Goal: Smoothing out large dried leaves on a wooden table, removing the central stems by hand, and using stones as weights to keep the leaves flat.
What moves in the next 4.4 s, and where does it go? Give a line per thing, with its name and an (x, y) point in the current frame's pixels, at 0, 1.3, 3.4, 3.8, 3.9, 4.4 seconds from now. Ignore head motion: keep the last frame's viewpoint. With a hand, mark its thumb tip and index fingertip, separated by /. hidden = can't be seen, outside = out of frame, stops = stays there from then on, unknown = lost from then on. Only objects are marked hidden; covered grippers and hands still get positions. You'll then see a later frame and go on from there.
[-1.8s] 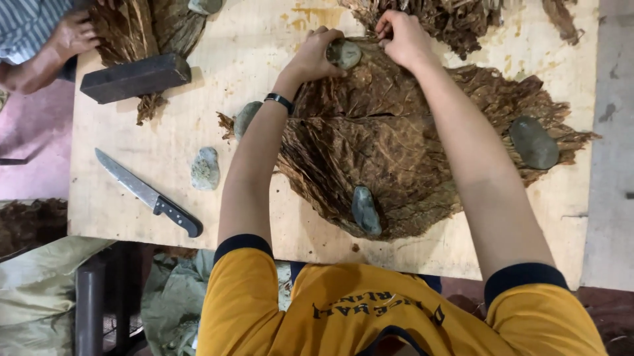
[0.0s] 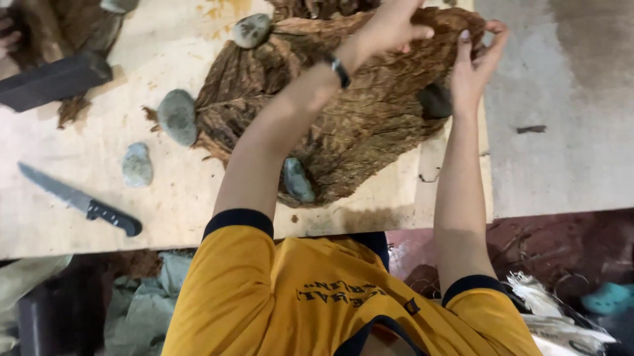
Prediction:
large golden-brown dried leaf: (342, 104) (337, 110) (275, 97) (289, 120) (293, 127) (298, 141)
left hand: (432, 29)/outside (466, 41)/(474, 41) unknown
right hand: (469, 33)/(485, 30) (421, 105)/(450, 90) (223, 155)/(220, 138) (215, 164)/(220, 162) (214, 173)/(217, 167) (296, 174)/(295, 169)

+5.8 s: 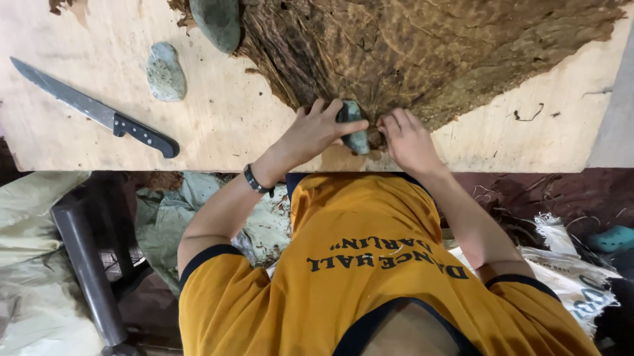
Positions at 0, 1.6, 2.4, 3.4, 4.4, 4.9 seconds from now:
large golden-brown dried leaf: (416, 35) (432, 8) (441, 2) (461, 237) stops
left hand: (342, 142)/(367, 120) outside outside outside outside outside
right hand: (380, 127)/(385, 124) outside outside outside outside outside

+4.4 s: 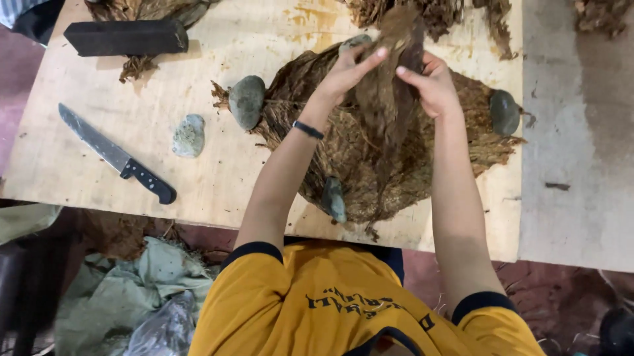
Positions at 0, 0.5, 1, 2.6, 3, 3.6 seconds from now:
dull brown dried leaf with thin stem: (391, 89) (391, 93) (388, 114) hidden (417, 97) (416, 114)
left hand: (386, 56)/(371, 40) (388, 74)/(396, 32) (343, 92)/(345, 62) unknown
right hand: (397, 67)/(402, 53) (405, 68)/(412, 67) (444, 90)/(449, 95) unknown

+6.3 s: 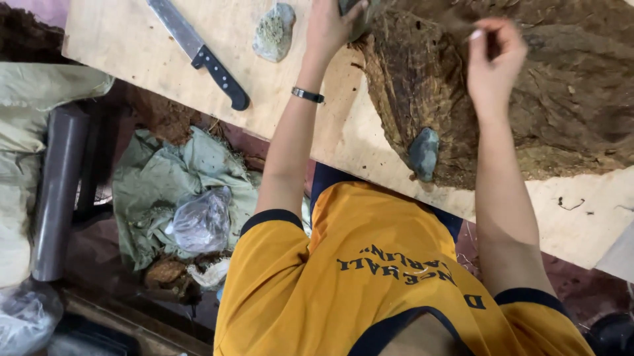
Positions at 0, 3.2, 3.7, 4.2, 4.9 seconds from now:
blue-green elongated stone: (424, 153) (424, 153) (424, 153) (424, 153) (427, 140)
large grey-green oval stone: (355, 12) (389, 3) stops
dull brown dried leaf with thin stem: (525, 69) (487, 70) (469, 70) (470, 68) (487, 90)
left hand: outside (477, 107)/(485, 91) (453, 104)/(477, 101) (462, 112)/(470, 105) (448, 109)/(456, 105)

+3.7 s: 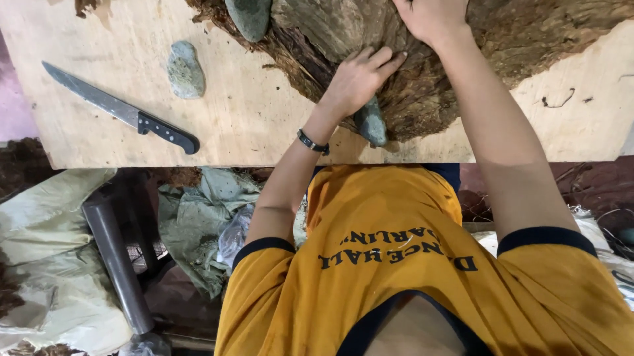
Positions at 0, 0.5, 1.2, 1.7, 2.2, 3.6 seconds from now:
blue-green elongated stone: (371, 121) (371, 121) (369, 115) (392, 74) (398, 82) (398, 82)
dull brown dried leaf with thin stem: (381, 22) (378, 21) (408, 34) (394, 21) outside outside
left hand: (381, 65)/(401, 52) (389, 71)/(394, 61) (375, 75)/(382, 66) (373, 97)/(369, 92) outside outside

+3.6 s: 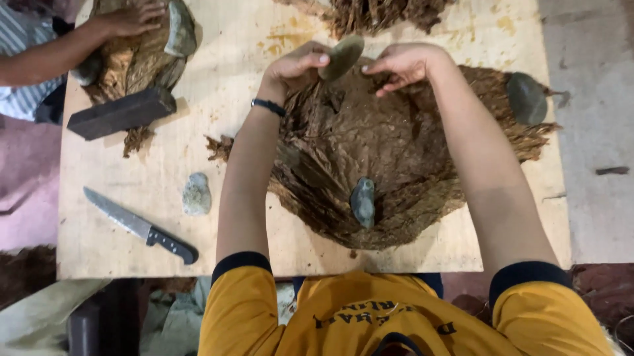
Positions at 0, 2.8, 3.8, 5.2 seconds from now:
pale speckled round stone: (341, 57) (347, 74) stops
dark grey oval stone: (526, 98) (526, 98) (518, 88) (475, 81)
right hand: (361, 72)/(366, 77) (477, 122)/(488, 85) (502, 102)/(526, 86) (465, 88)/(503, 75)

